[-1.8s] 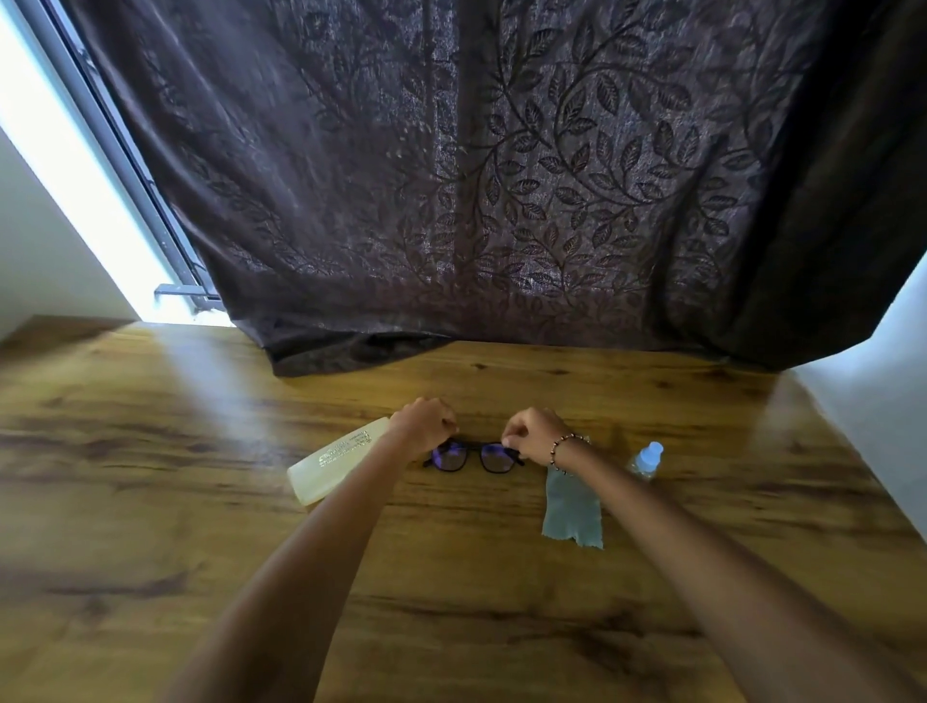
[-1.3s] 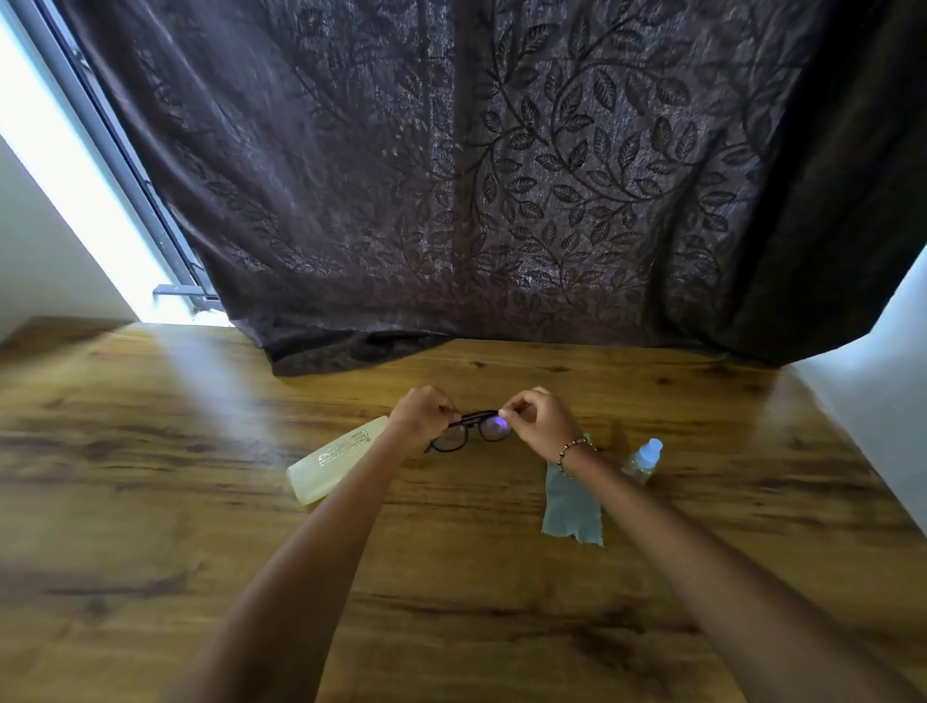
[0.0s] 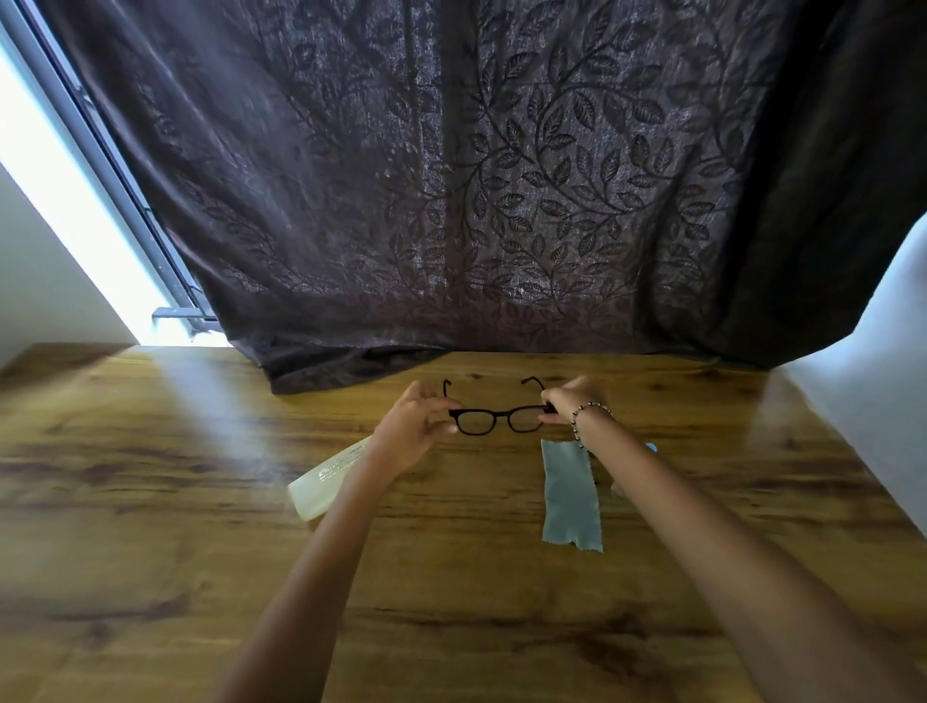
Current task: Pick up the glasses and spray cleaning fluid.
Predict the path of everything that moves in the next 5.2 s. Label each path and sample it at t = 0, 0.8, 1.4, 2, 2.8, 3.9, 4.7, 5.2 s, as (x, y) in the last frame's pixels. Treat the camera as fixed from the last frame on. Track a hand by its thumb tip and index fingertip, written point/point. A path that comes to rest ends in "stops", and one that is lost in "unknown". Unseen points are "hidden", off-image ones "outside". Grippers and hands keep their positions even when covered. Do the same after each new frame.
black-framed glasses: (501, 419) (518, 395) (518, 386) (490, 403) (492, 402) (491, 404) (498, 401) (501, 402)
small spray bottle with blue top: (649, 451) (649, 451) (631, 458) (509, 422) (516, 426) (507, 427) (514, 426) (518, 424)
left hand: (455, 427)/(460, 403) (470, 404)/(472, 395) (472, 400)/(474, 394) (438, 418)/(454, 407) stops
right hand: (544, 399)/(544, 404) (609, 394)/(607, 395) (607, 458)/(622, 435) (490, 425)/(491, 379) (495, 421)/(501, 374) (486, 426)/(488, 386) (511, 429)/(505, 380) (515, 427)/(510, 378)

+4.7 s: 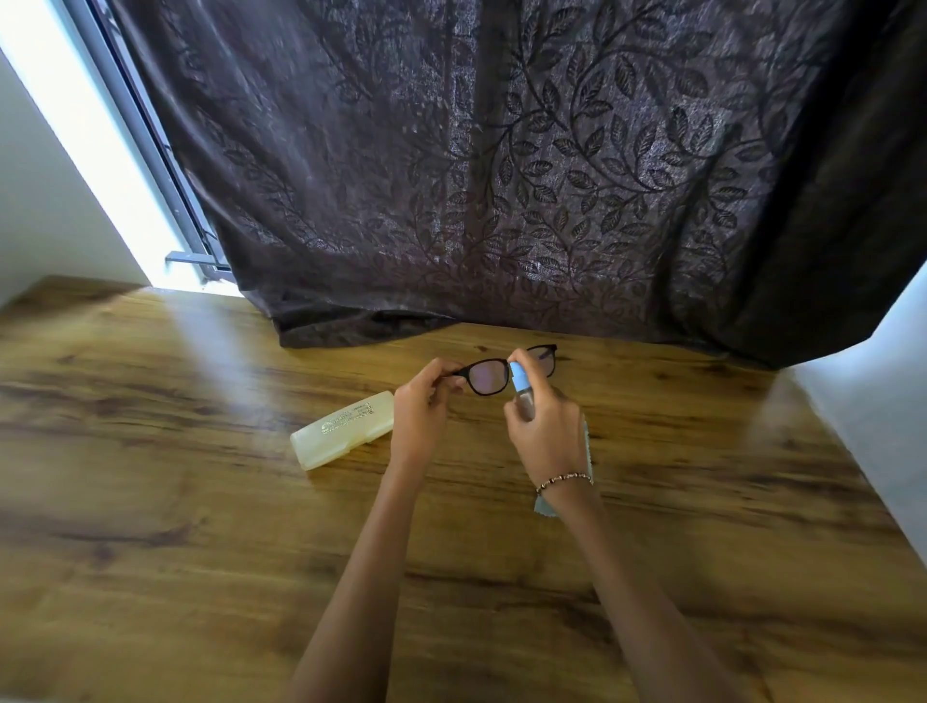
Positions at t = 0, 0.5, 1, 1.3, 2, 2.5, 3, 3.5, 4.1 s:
small spray bottle with blue top: (523, 390) (527, 388) (525, 383) (563, 381) (561, 381) (567, 383) (558, 379) (584, 380) (644, 420)
right hand: (516, 399)/(514, 350) (520, 397)/(520, 349) (516, 394)/(522, 343) (551, 391)/(559, 344) (556, 390)/(555, 341) (563, 395)/(565, 344) (558, 391)/(553, 341) (568, 386)/(583, 343) (621, 420)/(635, 421)

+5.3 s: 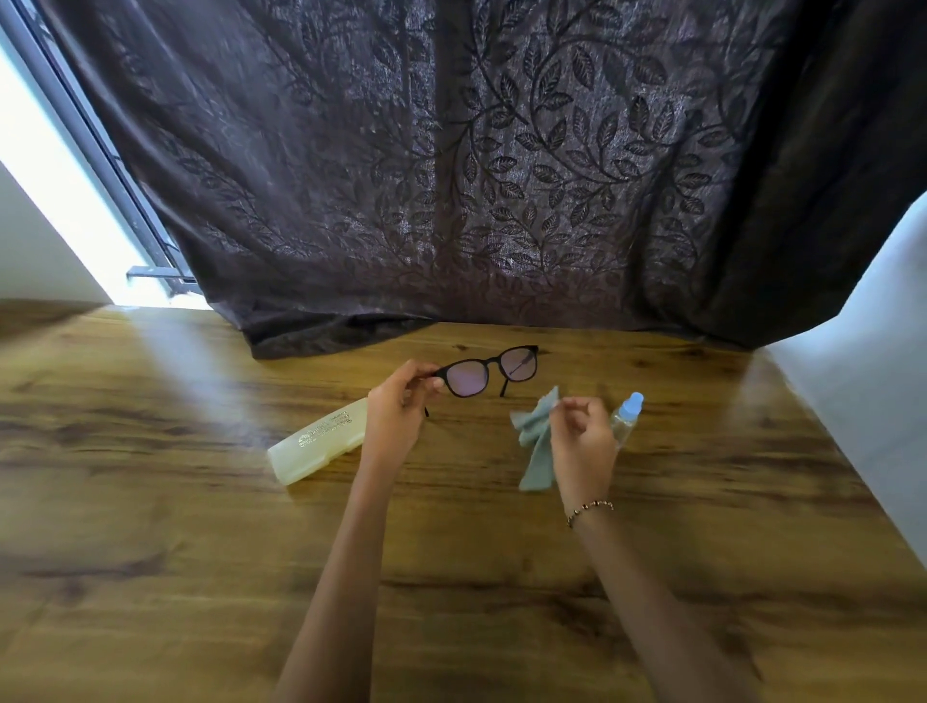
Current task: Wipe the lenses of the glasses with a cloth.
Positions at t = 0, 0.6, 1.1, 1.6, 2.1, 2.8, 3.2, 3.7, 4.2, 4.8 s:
black-framed glasses: (492, 368) (508, 358) (473, 369) (492, 360) (504, 356) (499, 358) (497, 356) (483, 360) (484, 369) (482, 375)
grey-green cleaning cloth: (539, 438) (475, 376) (499, 375) (485, 389) (480, 373) (480, 378) (477, 377) (475, 425) (560, 371) (519, 406)
right hand: (558, 401)/(561, 403) (461, 407)/(459, 372) (469, 393)/(485, 356) (466, 411)/(466, 377) (454, 397)/(464, 356) (459, 409)/(452, 373) (447, 410)/(450, 373) (485, 398)/(476, 360) (569, 366)/(568, 348) (523, 372)/(533, 372)

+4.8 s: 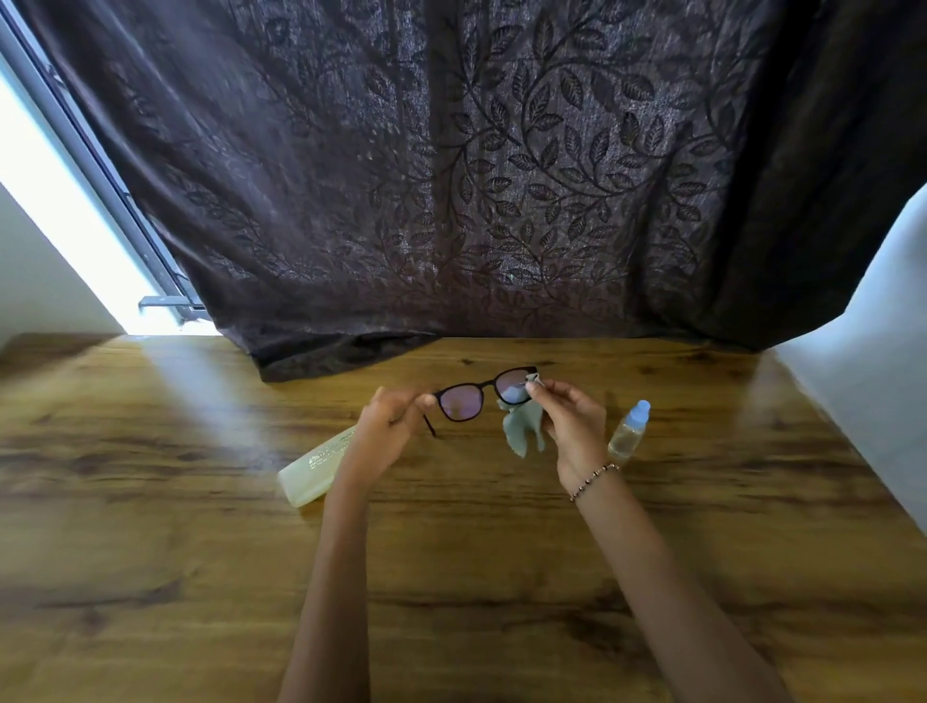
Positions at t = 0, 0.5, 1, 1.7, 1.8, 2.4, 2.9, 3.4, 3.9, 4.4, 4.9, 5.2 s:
black-framed glasses: (487, 390) (486, 393) (475, 388) (480, 377) (481, 374) (474, 377) (471, 364) (476, 365) (476, 367) (467, 366) (474, 374) (475, 379)
grey-green cleaning cloth: (523, 420) (514, 430) (506, 374) (504, 369) (515, 357) (501, 370) (504, 365) (493, 382) (502, 359) (506, 420) (541, 435) (534, 450)
left hand: (429, 394)/(436, 397) (484, 388)/(482, 388) (472, 374)/(477, 378) (459, 361)/(470, 367) (457, 359)/(465, 363) (455, 361)/(463, 373) (445, 349)/(454, 358) (447, 366)/(463, 373) (449, 359)/(463, 364) (439, 357)/(452, 361) (457, 371)/(463, 368) (457, 377)/(464, 369)
right hand: (527, 385)/(538, 384) (522, 387)/(529, 384) (502, 414)/(494, 377) (496, 413)/(492, 369) (506, 400)/(509, 362) (494, 416)/(484, 367) (499, 401)/(497, 361) (491, 404)/(485, 374) (495, 385)/(499, 351) (524, 390)/(520, 370) (549, 407)/(547, 401) (544, 356)/(529, 350)

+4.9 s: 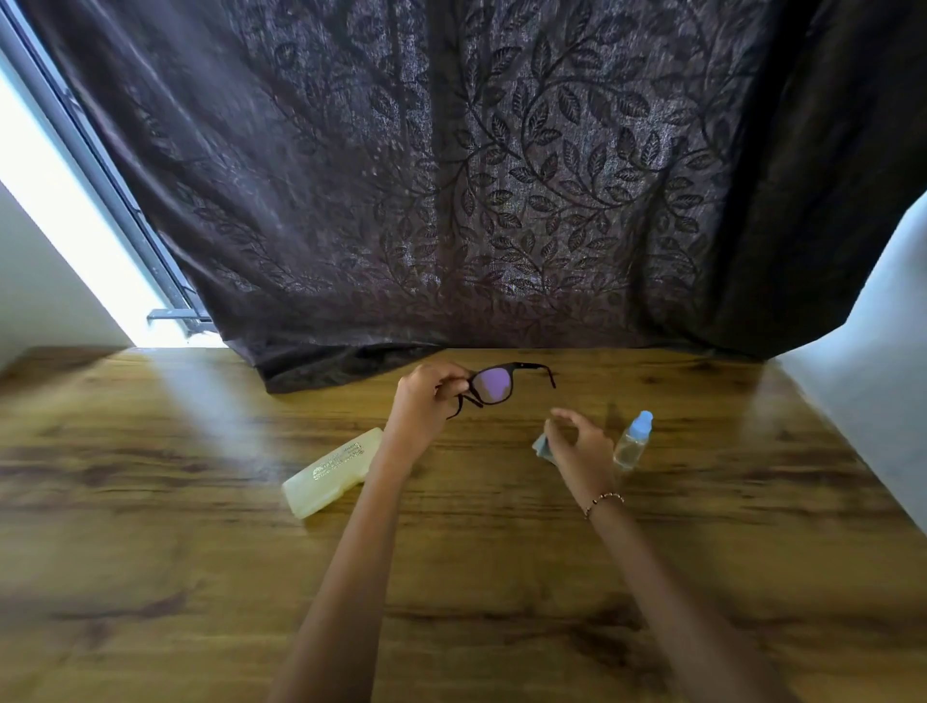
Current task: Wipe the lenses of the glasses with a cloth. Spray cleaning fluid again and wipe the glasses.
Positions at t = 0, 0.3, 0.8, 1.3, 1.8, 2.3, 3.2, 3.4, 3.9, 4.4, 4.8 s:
black-framed glasses: (477, 386) (477, 391) (469, 389) (484, 398) (503, 394) (504, 402) (483, 395) (478, 399) (503, 392) (483, 400) (489, 400)
small spray bottle with blue top: (633, 441) (633, 441) (633, 441) (633, 441) (634, 438) (598, 420) (496, 406) (493, 408) (490, 411) (496, 412) (526, 413)
left hand: (459, 383)/(466, 379) (459, 388)/(467, 381) (455, 392)/(455, 385) (451, 388)/(449, 387) (462, 389)/(459, 388) (463, 398)/(454, 391) (427, 399)/(438, 391) (431, 397)/(442, 392) (431, 398)/(445, 392) (432, 402)/(445, 394) (427, 403)/(436, 398)
right hand: (551, 418)/(549, 411) (546, 367)/(531, 362) (461, 361)/(462, 361) (519, 367)/(519, 356) (620, 437)/(649, 397) (586, 423)/(601, 386) (488, 416)/(484, 368) (487, 418)/(482, 367) (491, 421)/(481, 372) (495, 419)/(488, 372) (523, 418)/(521, 374)

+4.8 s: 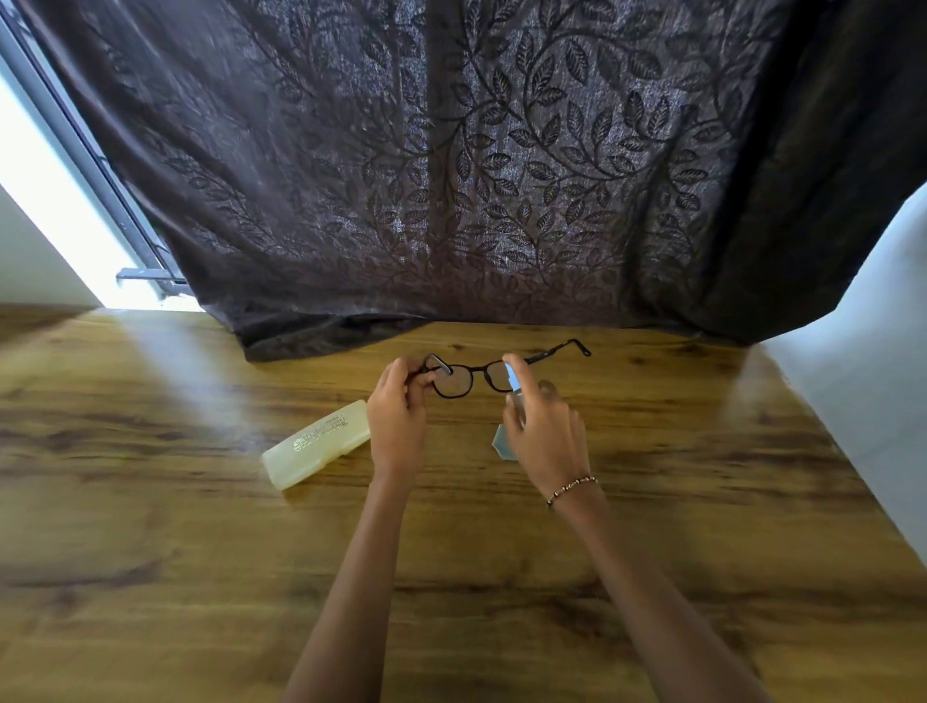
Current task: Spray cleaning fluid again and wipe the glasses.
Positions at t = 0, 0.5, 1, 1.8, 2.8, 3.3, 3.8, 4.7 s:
black-framed glasses: (478, 375) (479, 378) (478, 377) (468, 383) (474, 384) (483, 388) stops
small spray bottle with blue top: (516, 390) (520, 384) (524, 385) (612, 394) (612, 409) stops
grey-green cleaning cloth: (503, 442) (503, 442) (503, 442) (503, 442) (530, 439) (509, 413) (502, 422) (499, 420)
left hand: (414, 377)/(424, 371) (415, 379)/(424, 375) (414, 378)/(422, 374) (414, 382)/(421, 384) (420, 384)/(427, 384) (429, 387)/(432, 387) stops
right hand: (512, 395)/(512, 350) (520, 393)/(515, 348) (521, 395)/(520, 348) (594, 394)/(632, 356) (538, 451)/(555, 442) (521, 399)/(527, 405) (517, 381)/(521, 389) (499, 389)/(501, 405)

